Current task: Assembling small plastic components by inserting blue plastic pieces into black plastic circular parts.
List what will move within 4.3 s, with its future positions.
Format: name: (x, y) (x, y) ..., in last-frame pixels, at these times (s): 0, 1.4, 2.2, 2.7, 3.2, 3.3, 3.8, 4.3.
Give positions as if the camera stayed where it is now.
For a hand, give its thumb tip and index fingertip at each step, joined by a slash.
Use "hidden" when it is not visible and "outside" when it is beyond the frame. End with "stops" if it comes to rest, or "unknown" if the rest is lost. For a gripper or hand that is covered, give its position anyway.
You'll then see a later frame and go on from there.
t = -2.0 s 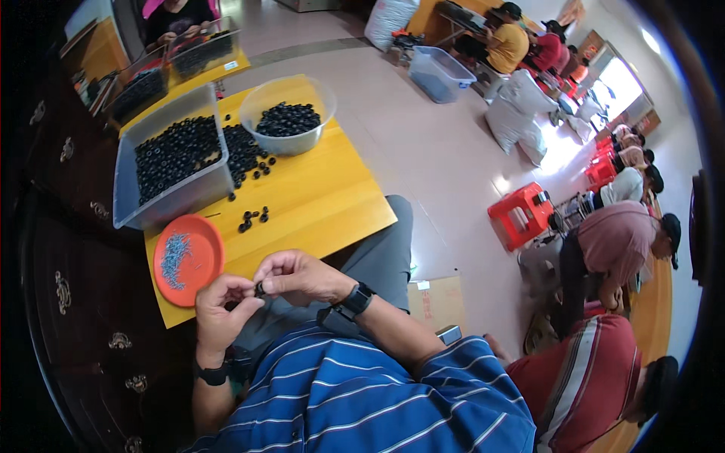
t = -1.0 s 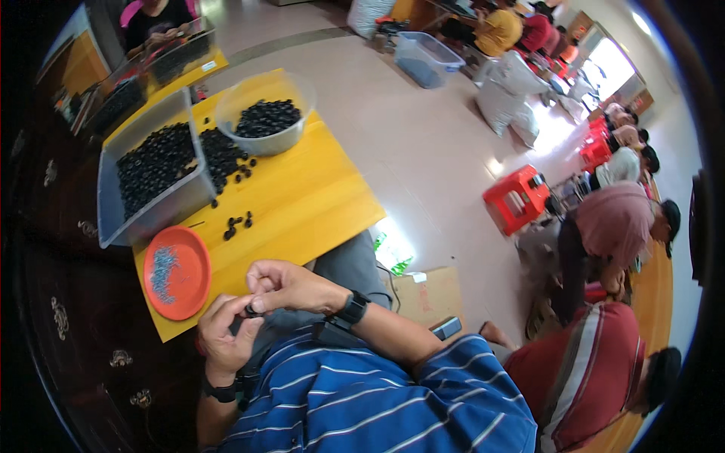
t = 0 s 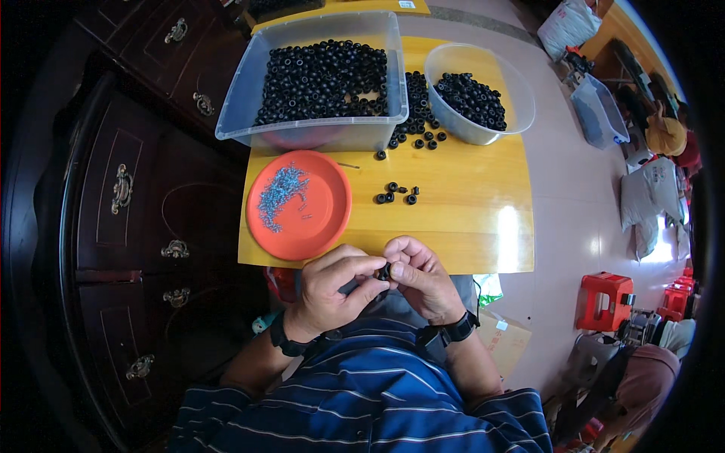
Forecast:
left hand: (383, 279)/(383, 262) (384, 286)/(366, 285) (385, 278)/(377, 282) (389, 275)/(377, 269) (375, 272)/(366, 268) (374, 274)/(364, 270) (375, 280)/(363, 275) (382, 300)/(384, 270)
right hand: (397, 265)/(389, 254) (385, 284)/(376, 270) (388, 281)/(390, 268) (394, 260)/(394, 256) (391, 262)/(384, 250) (390, 263)/(384, 251) (389, 267)/(382, 256) (394, 278)/(391, 267)

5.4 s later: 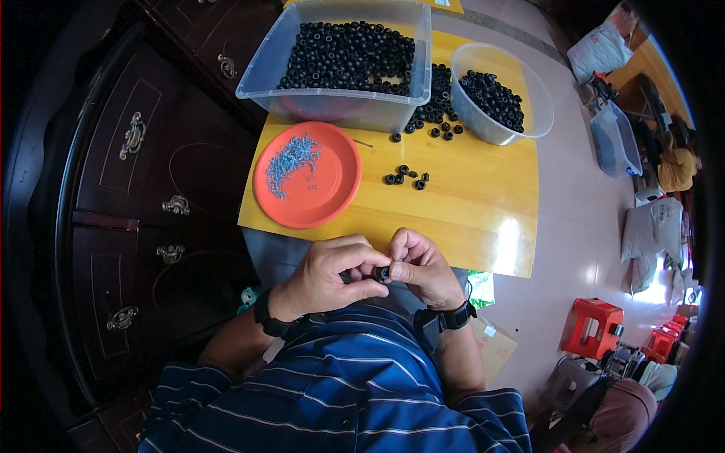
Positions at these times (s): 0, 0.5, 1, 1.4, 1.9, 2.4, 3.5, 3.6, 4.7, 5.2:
black plastic ring: (419, 185) (419, 185) (419, 185) (419, 185) (419, 185) (419, 185) (425, 217) (414, 226) (403, 237) (429, 226)
tiny blue plastic pin: hidden hidden hidden hidden hidden hidden (370, 229) (388, 227) hidden hidden
left hand: (385, 292)/(388, 264) (380, 281)/(383, 267) (378, 278)/(380, 265) (370, 284)/(373, 264) (311, 195)/(310, 188) (314, 193)/(309, 193) (360, 232)/(366, 227) (379, 233)/(384, 226) (397, 243)/(397, 237) (402, 205)/(403, 188)
right hand: (392, 267)/(396, 258) (390, 267)/(394, 260) (388, 265)/(394, 260) (382, 270)/(386, 263) (512, 118)/(516, 116) (471, 172)/(474, 167) (433, 217)/(424, 209) (424, 226)/(414, 218) (408, 234)/(398, 229) (439, 226)/(421, 218)

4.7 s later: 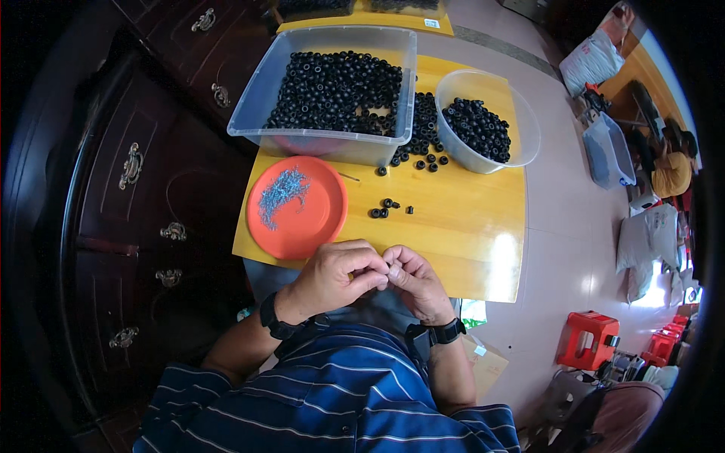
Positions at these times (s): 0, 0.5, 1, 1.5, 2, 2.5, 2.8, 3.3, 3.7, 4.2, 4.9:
black plastic ring: (386, 270) (412, 258) (430, 245) (429, 246) (407, 263) (389, 272) (384, 274) (381, 275) (380, 274) (376, 292) (372, 297)
small black plastic insert: (395, 205) (395, 205) (390, 208) (395, 237) (392, 260) (380, 270) (376, 273) (375, 275) (374, 275) hidden hidden
left hand: (381, 275)/(381, 270) (387, 238)/(388, 222) (388, 213)/(389, 204) (391, 241)/(395, 231) (388, 267)/(389, 257) (373, 275)/(378, 264) (370, 276)/(376, 266) (371, 279)/(373, 270) (369, 282)/(369, 270) (369, 305)/(383, 282) (371, 309)/(378, 289)
right hand: (392, 266)/(383, 261) (422, 258)/(405, 249) (443, 244)/(423, 236) (441, 249)/(427, 240) (422, 257)/(412, 256) (402, 271)/(391, 259) (396, 274)/(387, 264) (392, 276)/(386, 264) (392, 275)/(384, 262) (387, 289)/(388, 277) (377, 300)/(391, 290)

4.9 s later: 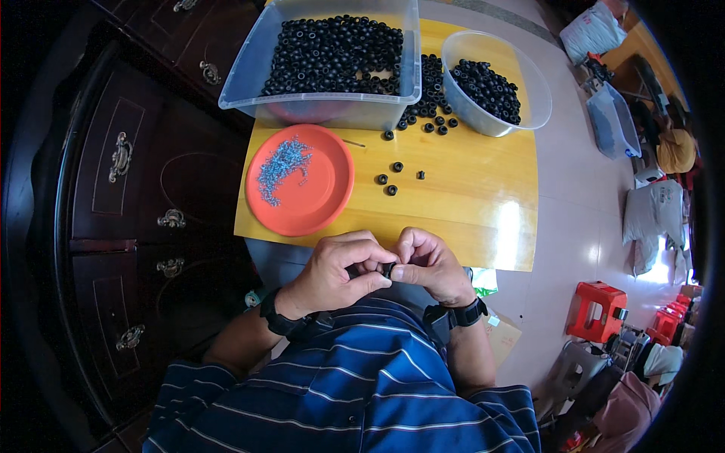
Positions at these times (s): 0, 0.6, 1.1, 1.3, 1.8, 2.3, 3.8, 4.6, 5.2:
black plastic ring: (387, 271) (392, 274) (387, 276) (382, 272) (379, 270) (379, 265) (374, 269) (366, 258) hidden
left hand: (386, 283)/(393, 262) (389, 287)/(402, 266) (389, 286)/(394, 269) (382, 286)/(389, 266) (381, 287)/(388, 264) (377, 276)/(385, 255) (374, 282)/(380, 261) (368, 274)/(372, 249) (315, 243)/(317, 233)
right hand: (393, 273)/(407, 262) (395, 276)/(409, 260) (394, 278)/(404, 261) (397, 274)/(397, 256) (387, 270)/(395, 255) (389, 264)/(400, 256) (392, 264)/(394, 255) (375, 255)/(387, 249) (516, 100)/(521, 94)

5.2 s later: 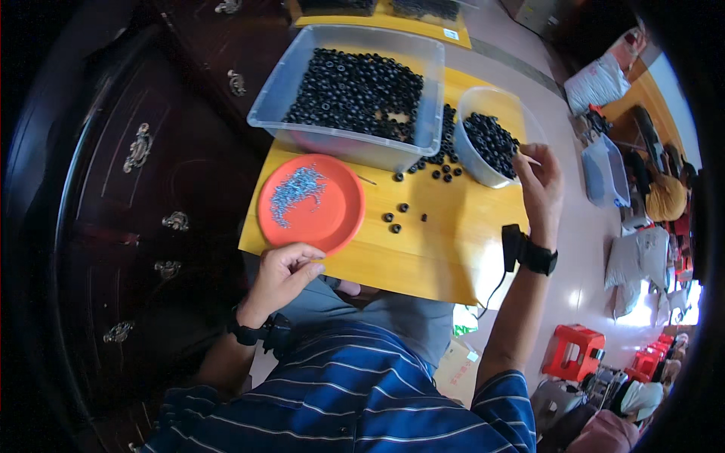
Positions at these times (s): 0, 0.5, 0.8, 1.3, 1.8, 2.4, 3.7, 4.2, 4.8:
black plastic ring: (395, 228) (395, 228) (395, 227) (394, 244) (393, 265) hidden (441, 248) (430, 241) (420, 246)
small black plastic insert: (425, 217) (425, 217) (425, 217) (425, 217) (425, 217) (425, 217) hidden (432, 236) (417, 235)
left hand: (319, 268)/(322, 259) (314, 208)/(308, 202) (317, 205)/(311, 205) (334, 241)/(333, 237) (378, 264)/(382, 258) (400, 278)/(414, 267) (415, 231)/(414, 224) (425, 240)/(428, 233) (411, 251)/(418, 241)
right hand: (517, 157)/(522, 152) (408, 235)/(412, 228) (391, 237)/(400, 223) (401, 240)/(399, 238) (401, 267)/(392, 254) (409, 272)/(401, 263) (437, 255)/(437, 244) (425, 249)/(428, 237) (423, 241)/(415, 236)

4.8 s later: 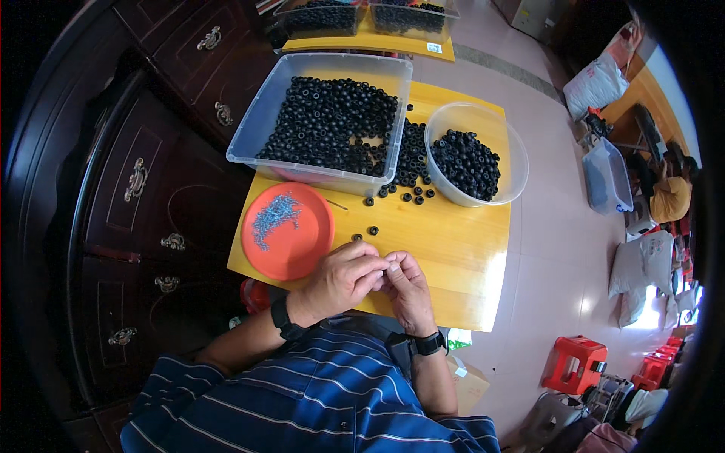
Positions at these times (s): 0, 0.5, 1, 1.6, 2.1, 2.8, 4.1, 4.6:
black plastic ring: (385, 270) (377, 262) (376, 264) (377, 270) (378, 272) (375, 270) (376, 298) (374, 297)
left hand: (377, 274)/(384, 264) (359, 263)/(361, 255) (362, 266)/(367, 258) (367, 275)/(369, 268) (370, 281)/(372, 272) (365, 275)/(366, 269) (378, 312)/(383, 292) (376, 308)/(380, 294)
right hand: (392, 263)/(386, 258) (386, 264)/(377, 252) (387, 266)/(376, 257) (387, 269)/(379, 260) (387, 273)/(379, 262) (386, 272)/(377, 262) (385, 297)/(385, 283) (384, 301)/(387, 286)

